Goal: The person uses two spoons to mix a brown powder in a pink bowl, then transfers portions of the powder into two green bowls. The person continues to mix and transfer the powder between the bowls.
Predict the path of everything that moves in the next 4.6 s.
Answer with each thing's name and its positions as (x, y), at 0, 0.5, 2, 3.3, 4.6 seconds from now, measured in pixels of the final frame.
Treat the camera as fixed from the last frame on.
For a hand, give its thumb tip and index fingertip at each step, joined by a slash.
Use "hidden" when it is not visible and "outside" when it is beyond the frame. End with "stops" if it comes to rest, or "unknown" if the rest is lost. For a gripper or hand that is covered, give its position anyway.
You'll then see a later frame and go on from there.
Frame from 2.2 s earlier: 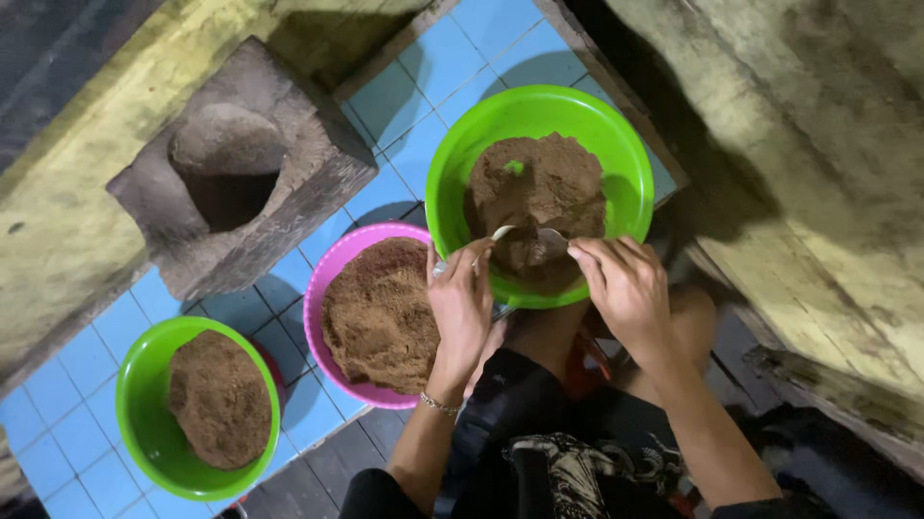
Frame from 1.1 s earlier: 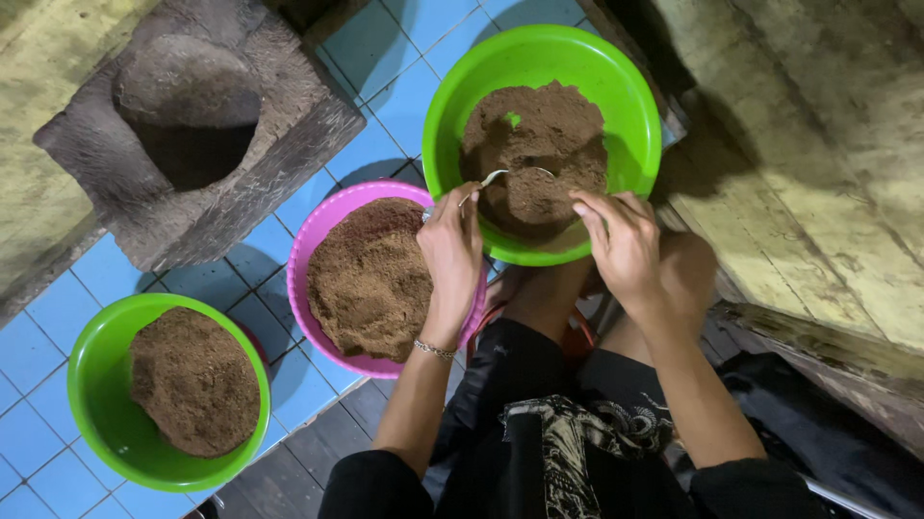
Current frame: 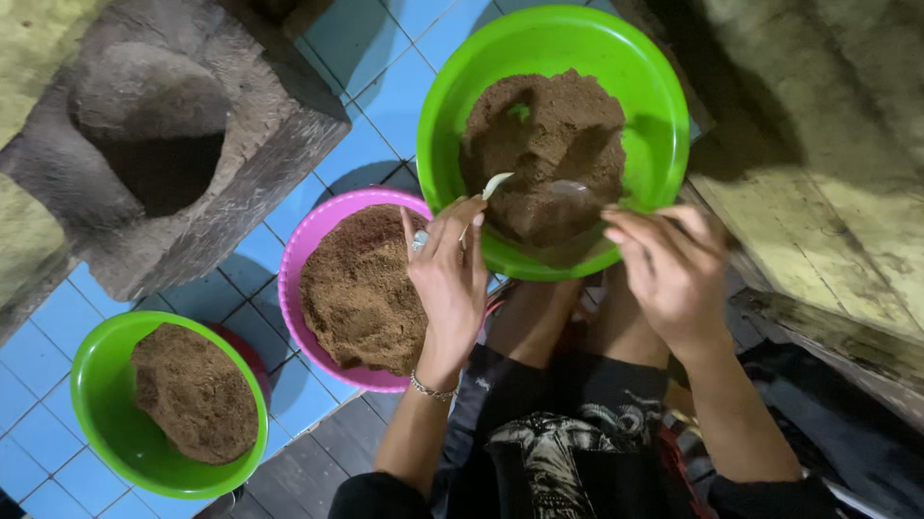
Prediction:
white plastic spoon: (488, 190) (486, 193) (574, 185) (552, 183) (518, 157)
metal spoon: (592, 199) (588, 191) (660, 180) (640, 163) (693, 183)
left hand: (476, 216)/(488, 198) (472, 218)/(482, 208) (555, 205)/(564, 196) (546, 184)/(552, 173) (505, 165)/(510, 162)
right hand: (616, 231)/(608, 216) (618, 214)/(612, 201) (708, 188)/(694, 183) (670, 176)/(656, 174) (723, 164)/(725, 175)

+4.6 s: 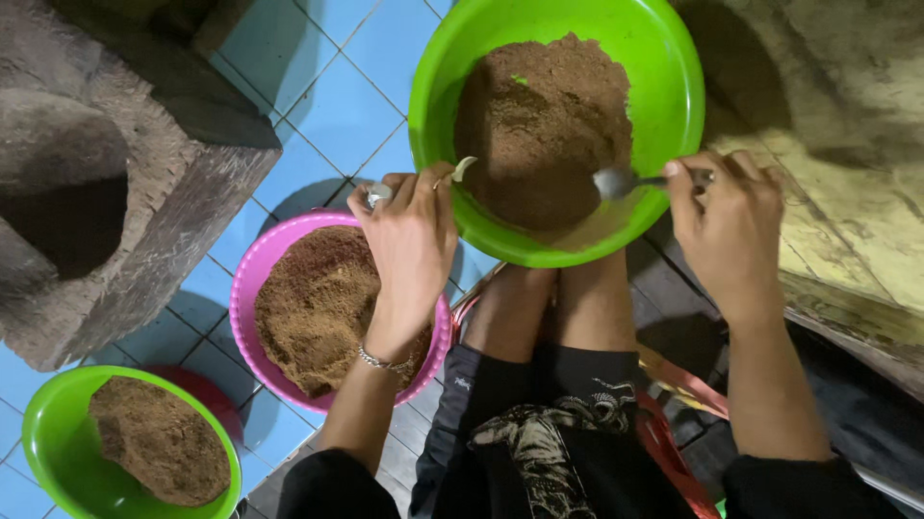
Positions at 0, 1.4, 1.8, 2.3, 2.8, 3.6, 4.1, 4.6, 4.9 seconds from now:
white plastic spoon: (456, 173) (479, 179) (497, 138) (505, 113) (500, 139) (507, 121) (494, 85) (485, 52) (485, 63)
metal spoon: (642, 182) (579, 165) (581, 157) (598, 129) (597, 123) (629, 84) (597, 73) (574, 47) (572, 55)
left hand: (443, 182)/(448, 178) (453, 192)/(467, 178) (486, 169)/(498, 150) (482, 143)/(493, 138) (483, 163)/(496, 148) (486, 154)/(497, 148) (463, 124)/(486, 104) (457, 114)/(480, 80) (473, 99)/(484, 75)
right hand: (669, 162)/(674, 171) (601, 187)/(594, 186) (597, 185)/(589, 178) (606, 164)/(601, 156) (611, 158)/(608, 143) (643, 109)/(640, 103) (615, 87)/(621, 85) (599, 59)/(594, 61) (596, 72)/(588, 77)

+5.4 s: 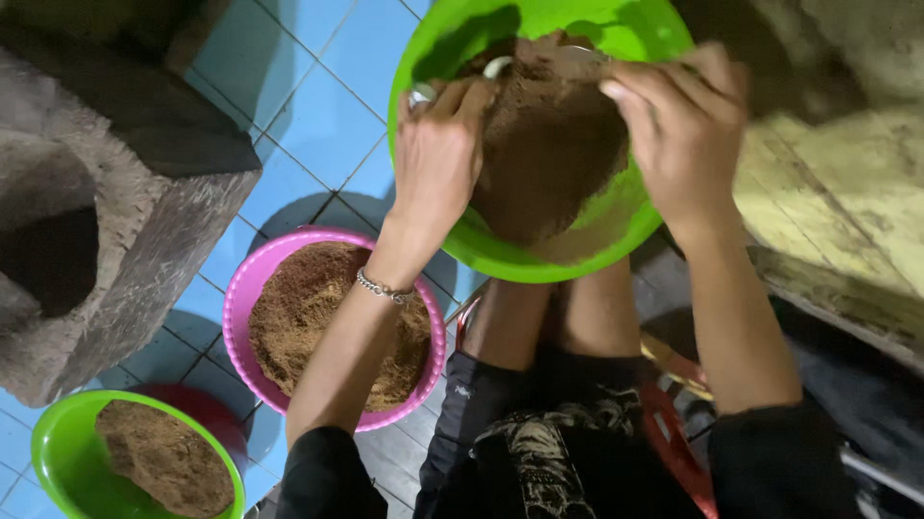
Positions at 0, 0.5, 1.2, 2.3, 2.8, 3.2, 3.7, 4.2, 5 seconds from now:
white plastic spoon: (491, 71) (496, 133) (512, 212) (503, 218) (489, 197) (483, 196) (483, 202) (501, 235) (500, 239)
metal spoon: (596, 59) (605, 124) (585, 206) (600, 195) (580, 189) (570, 200) (590, 210) (596, 237) (592, 247)
left hand: (460, 119)/(487, 88) (457, 185)/(490, 155) (485, 262)/(510, 223) (491, 255)/(510, 239) (468, 235)/(495, 211) (465, 230)/(488, 208) (461, 234)/(471, 218) (490, 256)/(496, 249) (497, 251)/(490, 245)
right hand: (609, 82)/(610, 72) (614, 150)/(619, 135) (594, 237)/(591, 227) (634, 239)/(629, 229) (603, 218)/(595, 213) (588, 233)/(581, 229) (628, 236)/(619, 226) (614, 258)/(611, 248) (606, 257)/(604, 249)

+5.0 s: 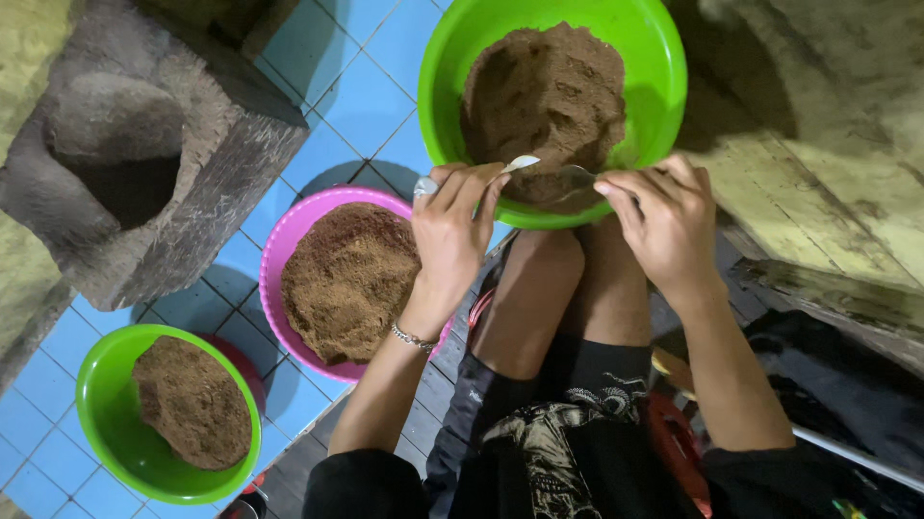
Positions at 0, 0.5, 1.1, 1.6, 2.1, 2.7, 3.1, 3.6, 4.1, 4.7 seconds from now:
white plastic spoon: (511, 167) (500, 159) (498, 166) (503, 159) (494, 128) (504, 155) (475, 109) (501, 151) (516, 169) (488, 128)
metal spoon: (591, 177) (577, 156) (569, 158) (573, 142) (565, 132) (589, 120) (558, 108) (593, 140) (596, 127) (573, 145)
left hand: (508, 178)/(502, 173) (496, 183)/(499, 173) (500, 188)/(503, 179) (502, 178)/(504, 175) (487, 149)/(482, 158) (497, 181)/(496, 187) (472, 130)/(475, 132) (499, 173)/(499, 174) (511, 186)/(512, 185) (476, 151)/(482, 152)
right hand: (603, 184)/(602, 180) (594, 177)/(593, 166) (589, 177)/(585, 169) (599, 158)/(596, 156) (574, 158)/(570, 149) (607, 138)/(604, 131) (580, 125)/(572, 124) (618, 164)/(612, 155) (609, 153)/(608, 140) (584, 172)/(576, 164)

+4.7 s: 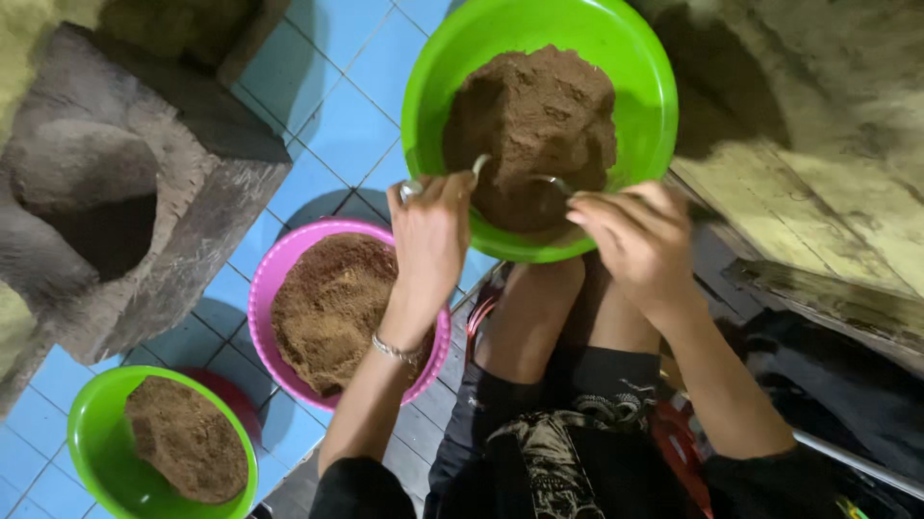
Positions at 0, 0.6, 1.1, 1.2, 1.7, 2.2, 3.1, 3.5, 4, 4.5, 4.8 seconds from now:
white plastic spoon: (476, 166) (478, 131) (493, 114) (495, 112) (519, 115) (507, 175) (456, 186) (480, 194) (441, 170) (477, 175) (449, 156)
metal spoon: (563, 187) (559, 123) (604, 124) (607, 131) (595, 97) (588, 154) (633, 162) (606, 167) (640, 149) (581, 156) (628, 141)
left hand: (464, 189)/(471, 189) (465, 152)/(473, 147) (477, 138)/(486, 132) (481, 139)/(494, 128) (505, 136)/(515, 137) (502, 193)/(501, 191) (430, 205)/(441, 202) (483, 200)/(486, 197) (425, 177)/(434, 176) (478, 175)/(484, 178) (438, 146)/(441, 143)
right hand: (575, 214)/(567, 206) (577, 141)/(576, 134) (620, 139)/(622, 132) (631, 139)/(630, 135) (612, 112)/(609, 105) (604, 179)/(604, 170) (646, 159)/(652, 164) (598, 157)/(593, 161) (647, 136)/(668, 143) (585, 141)/(576, 138) (653, 131)/(654, 131)

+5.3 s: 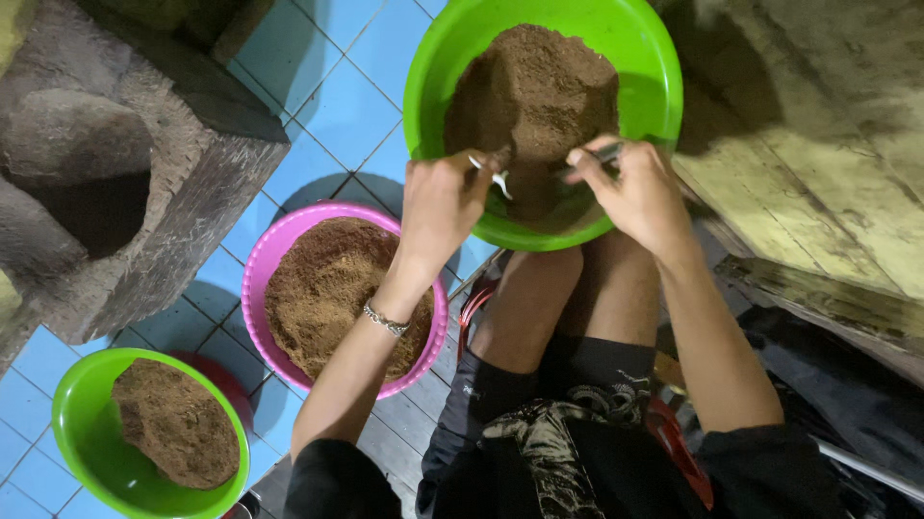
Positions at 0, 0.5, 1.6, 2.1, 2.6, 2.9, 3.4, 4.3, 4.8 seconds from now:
white plastic spoon: (494, 176) (455, 152) (474, 111) (490, 140) (491, 140) (515, 162) (506, 170) (500, 102) (499, 70)
metal spoon: (591, 161) (631, 154) (608, 103) (614, 115) (572, 169) (576, 171) (552, 138) (594, 87) (562, 27)
left hand: (494, 171)/(495, 173) (445, 166)/(451, 169) (460, 122)/(466, 119) (481, 146)/(481, 154) (476, 166)/(484, 171) (506, 181)/(504, 184) (488, 186)/(491, 188) (488, 97)/(480, 113) (484, 87)/(486, 88)
right hand: (577, 155)/(574, 167) (639, 134)/(645, 162) (644, 112)/(638, 106) (636, 137)/(632, 128) (585, 185)/(586, 180) (584, 192)/(580, 183) (559, 155)/(555, 146) (616, 109)/(607, 100) (581, 53)/(574, 45)

